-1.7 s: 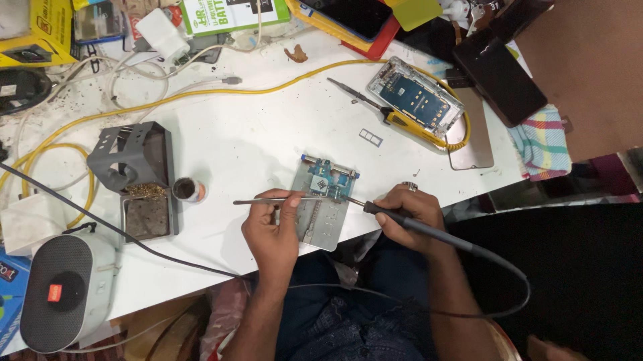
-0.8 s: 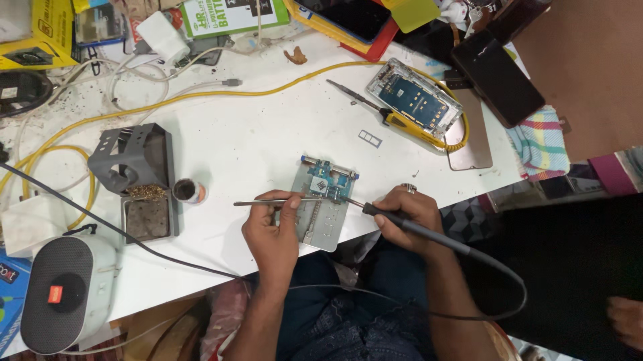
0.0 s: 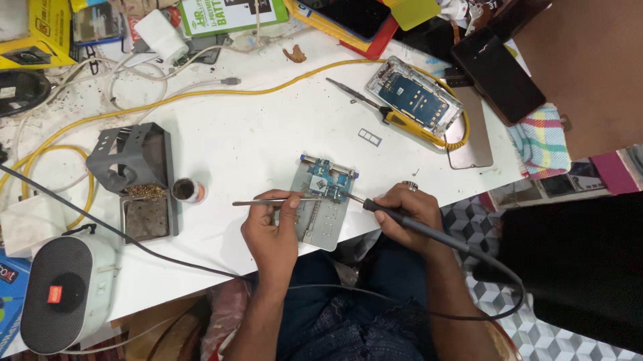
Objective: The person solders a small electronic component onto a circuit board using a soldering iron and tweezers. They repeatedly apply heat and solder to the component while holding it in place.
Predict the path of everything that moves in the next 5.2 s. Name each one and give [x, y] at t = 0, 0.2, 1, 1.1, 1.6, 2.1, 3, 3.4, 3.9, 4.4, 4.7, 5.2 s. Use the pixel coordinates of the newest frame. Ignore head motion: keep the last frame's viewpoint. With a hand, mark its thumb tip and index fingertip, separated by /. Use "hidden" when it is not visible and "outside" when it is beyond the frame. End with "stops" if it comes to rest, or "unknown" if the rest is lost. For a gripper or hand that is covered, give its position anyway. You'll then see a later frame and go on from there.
black-handled soldering iron: [407, 222] [406, 221] [407, 221] [407, 220] [408, 223] [407, 222] [407, 222] [406, 222] [404, 221] [402, 220] [425, 204] [406, 178]
left hand: [295, 197]/[291, 193] [295, 197]/[290, 193] [294, 196]/[290, 194] [294, 196]/[289, 192] [296, 196]/[290, 193] [294, 196]/[290, 193] [293, 197]/[288, 193] [294, 194]/[288, 191] [290, 195]/[285, 193] [290, 193]/[284, 190] [281, 192]/[279, 189] [268, 189]/[269, 186]
right hand: [377, 214]/[382, 205] [377, 214]/[383, 204] [375, 213]/[383, 205] [375, 212]/[381, 203] [375, 214]/[383, 207] [375, 214]/[382, 207] [376, 215]/[382, 207] [374, 215]/[381, 207] [373, 213]/[381, 207] [372, 213]/[380, 205] [402, 198]/[401, 186] [380, 180]/[384, 169]

